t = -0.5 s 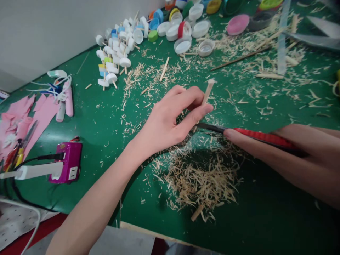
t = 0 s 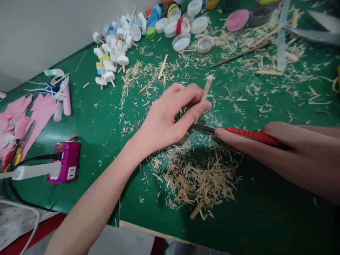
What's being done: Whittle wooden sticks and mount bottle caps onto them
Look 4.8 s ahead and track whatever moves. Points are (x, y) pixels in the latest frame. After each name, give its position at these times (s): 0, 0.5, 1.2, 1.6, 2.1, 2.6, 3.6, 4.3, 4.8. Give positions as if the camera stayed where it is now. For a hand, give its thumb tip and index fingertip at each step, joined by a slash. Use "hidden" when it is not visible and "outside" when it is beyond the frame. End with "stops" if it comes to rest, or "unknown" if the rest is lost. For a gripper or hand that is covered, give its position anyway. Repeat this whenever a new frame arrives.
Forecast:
short wooden stick: (203, 100) (202, 103) (204, 109) (213, 111) (210, 111) (211, 111) (212, 107) (209, 107) (210, 107)
red utility knife: hidden hidden (253, 134) (263, 131) (257, 125) hidden hidden hidden hidden
left hand: (209, 104)/(196, 115) (210, 104)/(197, 115) (208, 106)/(200, 117) (218, 108)/(207, 119) (217, 108)/(206, 117) (218, 108)/(205, 119) (220, 109)/(208, 120) (215, 105)/(208, 113) (216, 106)/(207, 115)

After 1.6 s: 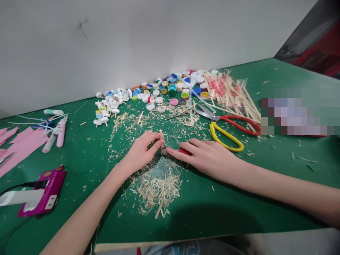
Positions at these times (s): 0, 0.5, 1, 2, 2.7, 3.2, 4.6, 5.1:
right hand: (190, 153)/(169, 148) (189, 154)/(164, 147) (182, 156)/(163, 149) (183, 157)/(164, 152) (179, 155)/(166, 144) (177, 155)/(164, 147) (178, 154)/(164, 146) (175, 158)/(162, 150)

